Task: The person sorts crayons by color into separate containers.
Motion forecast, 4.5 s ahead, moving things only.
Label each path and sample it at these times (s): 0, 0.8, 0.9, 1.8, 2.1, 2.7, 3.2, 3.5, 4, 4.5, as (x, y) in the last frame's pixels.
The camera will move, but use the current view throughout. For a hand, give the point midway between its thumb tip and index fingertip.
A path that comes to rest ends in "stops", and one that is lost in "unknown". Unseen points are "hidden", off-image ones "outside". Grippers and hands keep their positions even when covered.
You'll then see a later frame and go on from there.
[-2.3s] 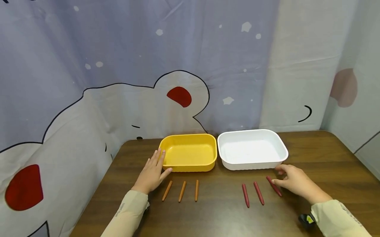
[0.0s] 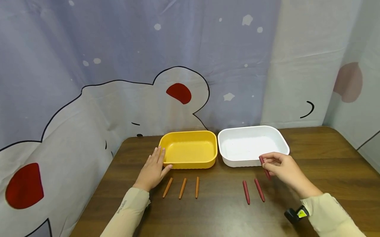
red crayon: (265, 167) (250, 146) (247, 145) (233, 146) (230, 149) (231, 152) stops
right hand: (258, 161) (246, 140) (243, 139) (229, 142) (226, 146) (227, 151) (228, 149) (229, 146) (237, 150) (244, 165)

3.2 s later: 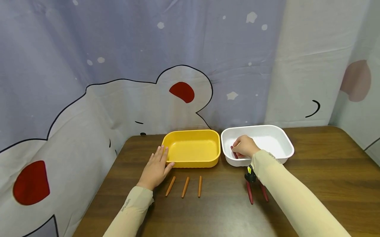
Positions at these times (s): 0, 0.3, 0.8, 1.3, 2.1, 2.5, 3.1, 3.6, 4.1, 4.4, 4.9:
red crayon: (264, 192) (264, 192) (264, 192) (264, 192) (264, 191) (263, 190) (263, 190) (260, 184) (255, 173) (254, 163) (251, 150)
right hand: (231, 149) (232, 145) (240, 149) (248, 165) (257, 177) (257, 182) (256, 182) (253, 176) (249, 164) (250, 156) (248, 143)

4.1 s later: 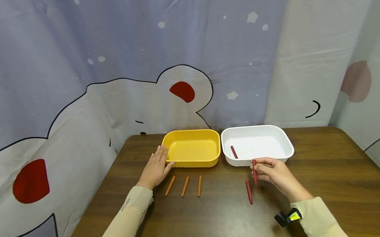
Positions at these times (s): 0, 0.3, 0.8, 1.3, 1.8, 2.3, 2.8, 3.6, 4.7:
red crayon: (255, 172) (254, 163) (251, 149) (247, 143) (246, 144) (245, 150) stops
right hand: (249, 163) (250, 155) (248, 143) (242, 138) (241, 139) (240, 145) (240, 147) (240, 145) (245, 157)

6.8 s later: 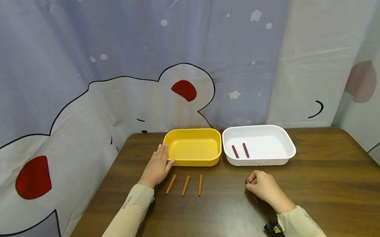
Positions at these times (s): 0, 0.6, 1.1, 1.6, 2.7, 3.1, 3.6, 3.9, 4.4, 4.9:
red crayon: (252, 191) (249, 184) (247, 175) (257, 156) (261, 146) (261, 148) stops
right hand: (245, 183) (243, 176) (242, 164) (252, 147) (256, 139) (256, 143) (256, 145) (256, 146) (256, 146) (254, 142)

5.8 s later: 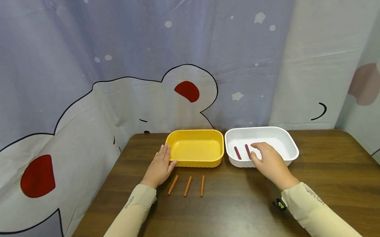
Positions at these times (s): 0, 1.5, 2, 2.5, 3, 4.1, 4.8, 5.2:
orange crayon: (173, 185) (173, 185) (173, 185) (173, 184) (174, 182) (177, 173) (189, 150) (201, 147)

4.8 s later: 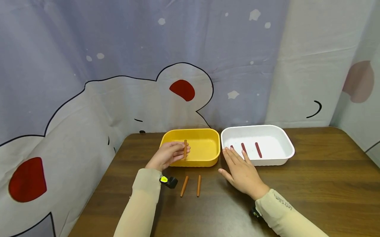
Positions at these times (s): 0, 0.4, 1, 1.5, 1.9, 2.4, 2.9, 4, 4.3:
orange crayon: (185, 150) (197, 146) (206, 150) stops
left hand: (185, 144) (195, 141) (205, 146) (205, 151) (205, 150) (202, 142) (193, 153) (184, 173) (185, 177)

